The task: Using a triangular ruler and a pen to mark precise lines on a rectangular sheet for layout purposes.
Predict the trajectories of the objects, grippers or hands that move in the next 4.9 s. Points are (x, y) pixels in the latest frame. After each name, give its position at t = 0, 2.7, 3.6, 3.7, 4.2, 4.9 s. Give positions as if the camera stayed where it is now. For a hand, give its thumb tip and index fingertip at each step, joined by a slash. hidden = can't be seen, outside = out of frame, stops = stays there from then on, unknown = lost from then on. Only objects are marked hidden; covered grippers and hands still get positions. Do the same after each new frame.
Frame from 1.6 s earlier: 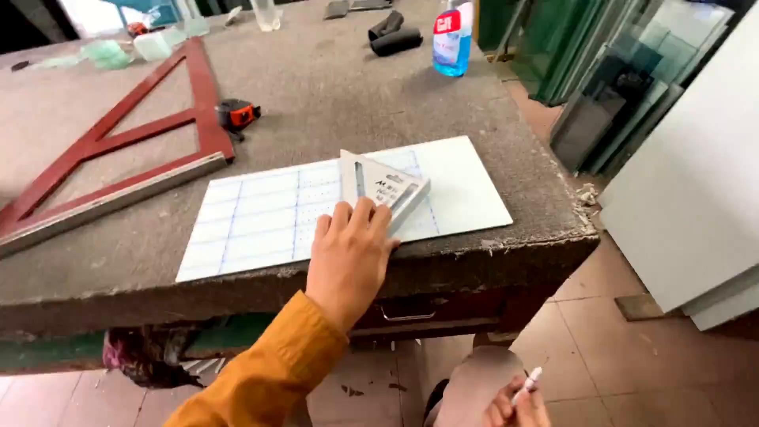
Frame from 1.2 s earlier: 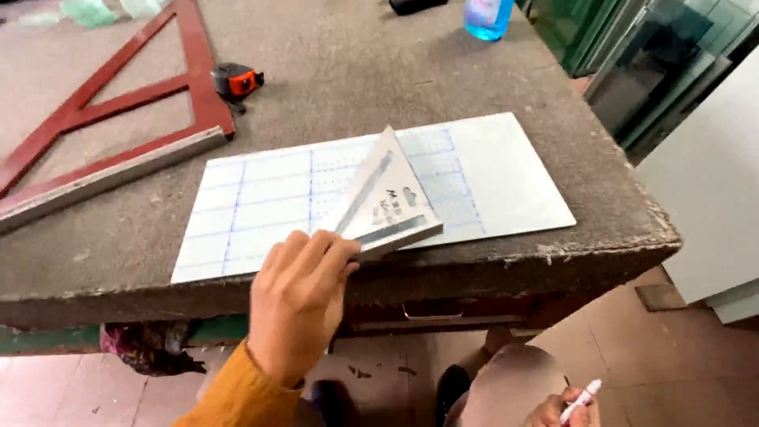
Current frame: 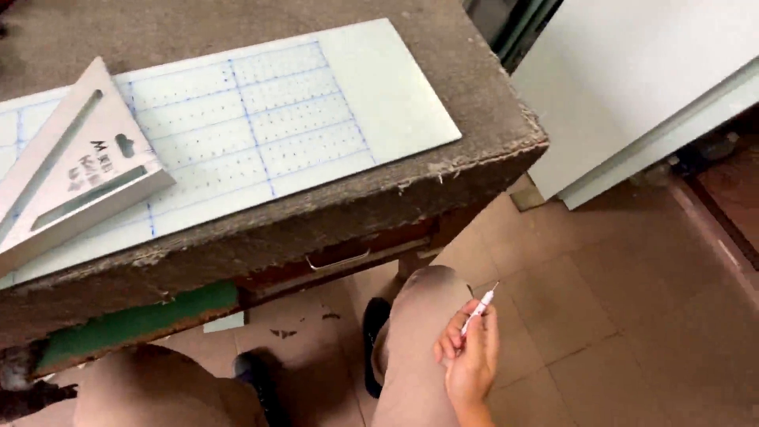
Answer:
silver triangular ruler: hidden (6, 196) (6, 180) (20, 180) (62, 180) (69, 182)
white and blue marker pen: (478, 311) hidden (86, 14) (79, 22) (79, 41) (76, 45)

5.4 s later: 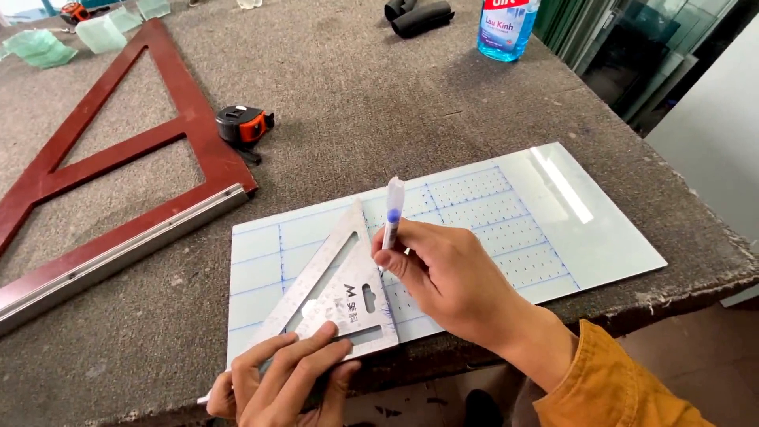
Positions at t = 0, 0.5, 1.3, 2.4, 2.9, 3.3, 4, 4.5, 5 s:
white and blue marker pen: (391, 225) (401, 260) (405, 265) (486, 222) (485, 225) (475, 223) (419, 201) (415, 203) (411, 205)
right hand: (377, 255)/(380, 260) (389, 289)/(389, 293) (393, 299)/(392, 303) (457, 243)/(441, 254) (451, 242)/(438, 246) (445, 241)/(432, 248) (400, 223)/(398, 237) (396, 225)/(395, 241) (393, 229)/(392, 241)

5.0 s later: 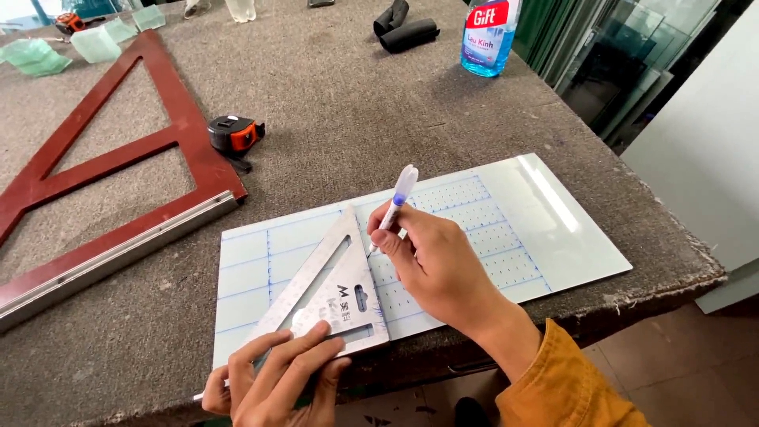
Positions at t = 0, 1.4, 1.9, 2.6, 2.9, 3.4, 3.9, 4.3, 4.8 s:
white and blue marker pen: (394, 209) (408, 260) (409, 264) (464, 233) (463, 235) (455, 232) (414, 203) (405, 207) (397, 210)
right hand: (377, 231)/(376, 243) (390, 291)/(392, 305) (393, 292)/(394, 305) (442, 250)/(427, 262) (441, 254)/(428, 265) (434, 249)/(421, 264) (398, 222)/(392, 237) (390, 226)/(386, 239) (384, 231)/(382, 242)

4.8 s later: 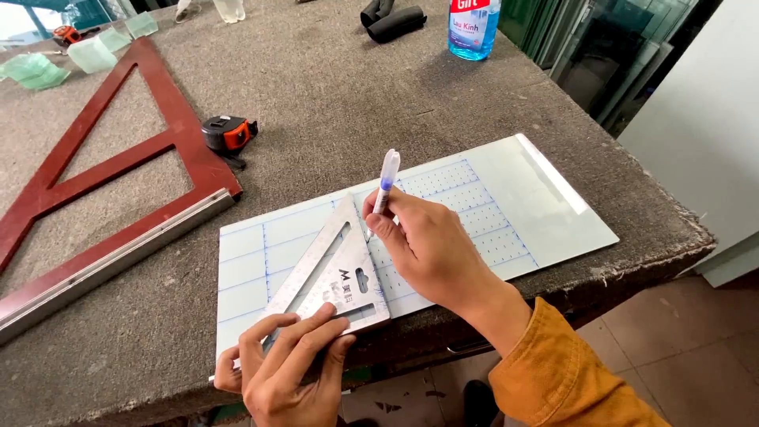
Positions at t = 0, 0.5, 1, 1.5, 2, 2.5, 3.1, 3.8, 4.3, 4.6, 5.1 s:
white and blue marker pen: (382, 195) (380, 199) (393, 231) (400, 244) (402, 243) (412, 201) (388, 196) (420, 183) (442, 181) (439, 183) (424, 185)
right hand: (370, 215)/(370, 226) (368, 219)/(369, 230) (380, 254)/(380, 264) (387, 269)/(388, 282) (387, 271)/(390, 286) (390, 227)/(386, 242) (376, 216)/(373, 227) (400, 203)/(394, 216) (421, 200)/(410, 213) (418, 202)/(408, 215) (403, 206)/(397, 219)

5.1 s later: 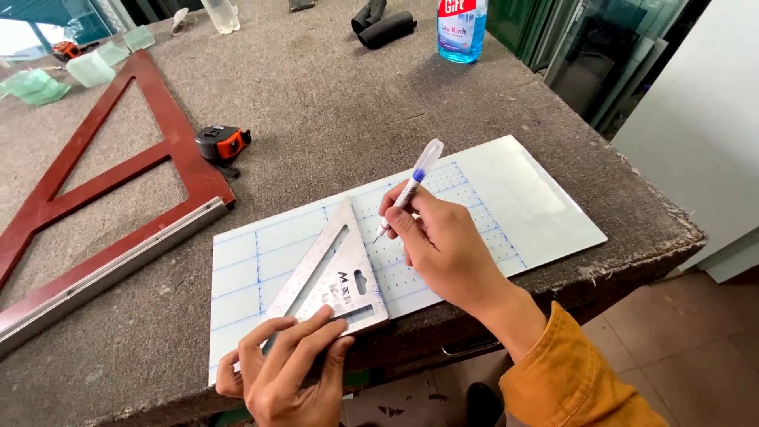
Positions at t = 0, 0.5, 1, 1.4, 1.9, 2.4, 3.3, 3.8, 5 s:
white and blue marker pen: (409, 190) (382, 195) (387, 205) (399, 237) (407, 247) (414, 241) (458, 215) (456, 216) (396, 193)
right hand: (389, 211)/(384, 224) (368, 214)/(369, 229) (372, 225)/(373, 241) (382, 262)/(389, 278) (388, 273)/(395, 289) (397, 267)/(396, 280) (434, 233)/(424, 246) (432, 234)/(422, 247) (381, 212)/(377, 226)

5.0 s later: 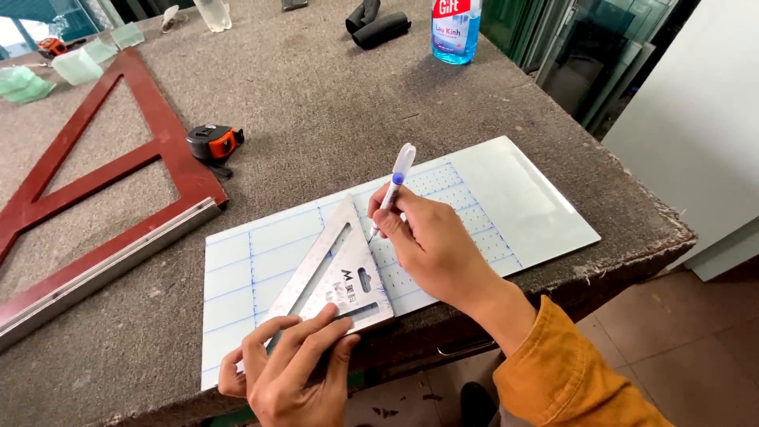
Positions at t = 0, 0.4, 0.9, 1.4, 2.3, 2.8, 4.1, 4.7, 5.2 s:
white and blue marker pen: (393, 191) (393, 192) (405, 223) (409, 237) (455, 202) (462, 203) (401, 182) (399, 185) (405, 206)
right hand: (377, 210)/(373, 225) (377, 211)/(376, 229) (388, 245)/(392, 265) (393, 261)/(401, 282) (433, 221)/(420, 235) (439, 222)/(427, 235) (387, 202)/(383, 217) (385, 203)/(381, 219) (391, 227)/(390, 245)

